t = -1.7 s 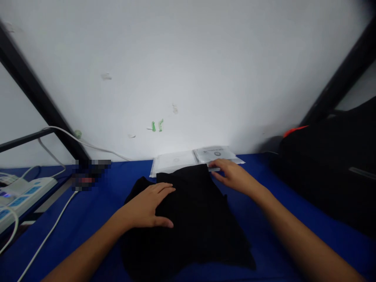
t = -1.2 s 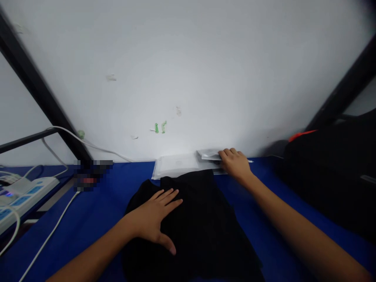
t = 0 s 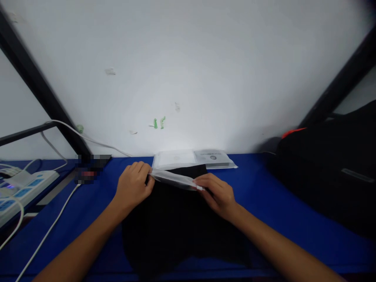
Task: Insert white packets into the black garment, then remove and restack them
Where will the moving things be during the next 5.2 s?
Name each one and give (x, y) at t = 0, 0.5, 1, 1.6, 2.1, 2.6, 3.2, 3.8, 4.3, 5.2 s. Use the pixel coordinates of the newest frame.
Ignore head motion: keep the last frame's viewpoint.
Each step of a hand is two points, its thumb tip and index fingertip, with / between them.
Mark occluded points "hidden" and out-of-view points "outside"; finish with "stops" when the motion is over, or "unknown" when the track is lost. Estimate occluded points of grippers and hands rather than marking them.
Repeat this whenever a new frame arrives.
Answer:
frosted white zip packet: (175, 179) (168, 177) (167, 178) (177, 170) (176, 177) (182, 179) (176, 160) (173, 160) stops
black underwear: hidden hidden hidden hidden (178, 193) (180, 201) (184, 200) (188, 198) (182, 188) (173, 189)
left hand: (149, 174)/(150, 176) (175, 199)/(178, 198) (175, 196)/(176, 197) (146, 165)/(151, 166) (167, 185)/(166, 188) (169, 198)/(182, 184) (165, 163)/(174, 157) (190, 209)/(196, 174) (164, 214)/(171, 185) (139, 175)/(140, 173)
right hand: (200, 188)/(194, 186) (193, 196)/(183, 195) (194, 197)/(183, 199) (208, 171)/(204, 174) (189, 197)/(186, 193) (186, 198)/(178, 192) (194, 213)/(181, 210) (199, 196)/(182, 189) (216, 185)/(204, 188) (214, 197)/(204, 182)

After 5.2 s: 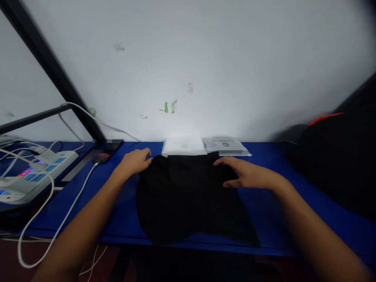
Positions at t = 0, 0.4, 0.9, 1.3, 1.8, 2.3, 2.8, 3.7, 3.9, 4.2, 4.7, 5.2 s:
frosted white zip packet: (226, 146) (226, 146) (226, 146) (226, 146) (226, 146) (226, 146) (226, 140) (193, 176) (194, 172) (182, 173) (200, 172) (198, 181)
black underwear: (183, 172) (193, 173) (189, 171) (192, 173) (200, 174) (195, 187) (205, 225) stops
left hand: (150, 158)/(150, 157) (165, 181)/(176, 167) (162, 155)/(162, 155) (174, 172)/(170, 169) (167, 190)/(162, 185) (169, 193)/(164, 181) (175, 216)/(171, 170) (175, 203)/(169, 180) (207, 201)/(203, 184) (216, 192)/(210, 191) (177, 177)/(178, 180) (189, 195)/(183, 191)
right hand: (225, 182)/(216, 167) (222, 167)/(215, 166) (218, 155)/(221, 157) (211, 168)/(211, 165) (224, 190)/(227, 188) (226, 168)/(222, 166) (237, 146)/(233, 145) (228, 187)/(220, 185) (225, 187)/(220, 186) (223, 192)/(217, 186) (234, 182)/(253, 198) (240, 198)/(235, 206)

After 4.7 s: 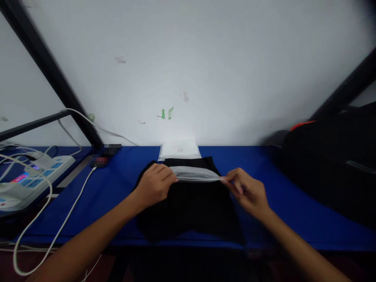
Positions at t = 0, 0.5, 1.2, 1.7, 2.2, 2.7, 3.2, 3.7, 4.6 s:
frosted white zip packet: (195, 174) (194, 183) (196, 174) (184, 149) stops
black underwear: hidden (200, 199) (189, 195) (193, 200) (195, 193) (193, 185) (186, 180) (177, 182) (186, 182)
left hand: (174, 179)/(175, 182) (185, 196)/(180, 192) (180, 187)/(197, 173) (173, 150)/(181, 146) (196, 186)/(198, 160) (174, 188)/(176, 156) (156, 179)/(163, 170) (138, 157)/(141, 156) (161, 157)/(158, 158)
right hand: (225, 183)/(241, 196) (230, 197)/(226, 204) (196, 191)/(189, 187) (198, 215)/(186, 212) (217, 201)/(192, 184) (223, 186)/(212, 183) (225, 182)/(219, 181) (224, 181)/(216, 181) (207, 159)/(205, 156)

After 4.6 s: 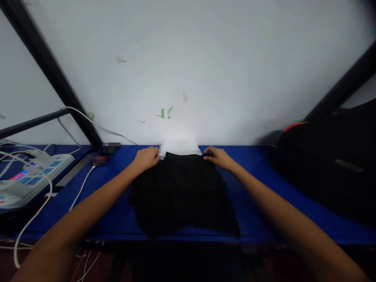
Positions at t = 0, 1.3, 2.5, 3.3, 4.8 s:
black underwear: (185, 180) (189, 192) (190, 192) (191, 189) (191, 189)
left hand: (160, 156)/(157, 156) (165, 225)/(163, 209) (192, 192)/(183, 165) (192, 192)/(184, 168) (192, 191)/(188, 171)
right hand: (205, 157)/(204, 154) (231, 222)/(226, 220) (197, 191)/(194, 164) (191, 194)/(187, 168) (191, 191)/(188, 168)

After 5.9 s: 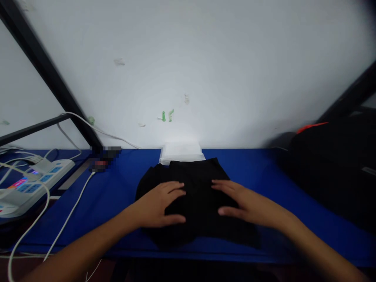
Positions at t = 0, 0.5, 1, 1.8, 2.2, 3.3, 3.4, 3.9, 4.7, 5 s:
black underwear: (197, 200) (197, 200) (194, 198) (198, 199) (199, 199) (191, 198) (189, 197) (181, 186) (186, 186) (188, 184)
left hand: (183, 220)/(183, 195) (152, 230)/(164, 228) (162, 168)/(162, 161) (177, 186)/(179, 185) (176, 200)/(175, 201) (151, 196)/(146, 187) (151, 197)/(143, 191) (143, 162)/(130, 153) (160, 176)/(155, 172) (168, 187)/(158, 185)
right hand: (219, 211)/(211, 187) (241, 227)/(227, 216) (223, 169)/(221, 167) (229, 177)/(227, 178) (233, 199)/(237, 202) (213, 190)/(210, 179) (215, 192)/(214, 182) (212, 194)/(204, 180) (210, 195)/(203, 182) (209, 195)/(203, 183)

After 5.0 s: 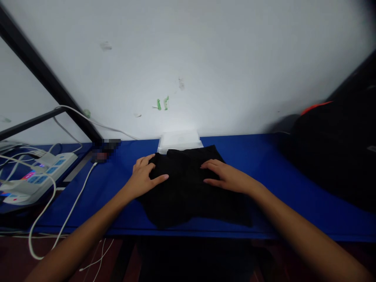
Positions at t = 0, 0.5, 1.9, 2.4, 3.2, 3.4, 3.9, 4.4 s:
frosted white zip packet: (179, 139) (179, 139) (184, 138) (204, 154) (204, 166) (206, 164) (208, 168) (209, 166)
black underwear: (185, 172) (189, 170) (200, 175) (195, 171) (209, 173) (209, 171) (208, 179) (215, 166)
left hand: (165, 176)/(156, 174) (170, 167)/(170, 162) (168, 144)/(174, 145) (185, 168)/(200, 157) (188, 200)/(220, 178) (191, 198)/(222, 179) (195, 187)/(199, 190) (193, 182)/(194, 189)
right hand: (205, 181)/(199, 170) (205, 179)/(201, 166) (219, 182)/(201, 173) (214, 186)/(197, 177) (198, 183)/(187, 180) (203, 181)/(193, 182) (212, 182)/(204, 178) (200, 188)/(193, 188)

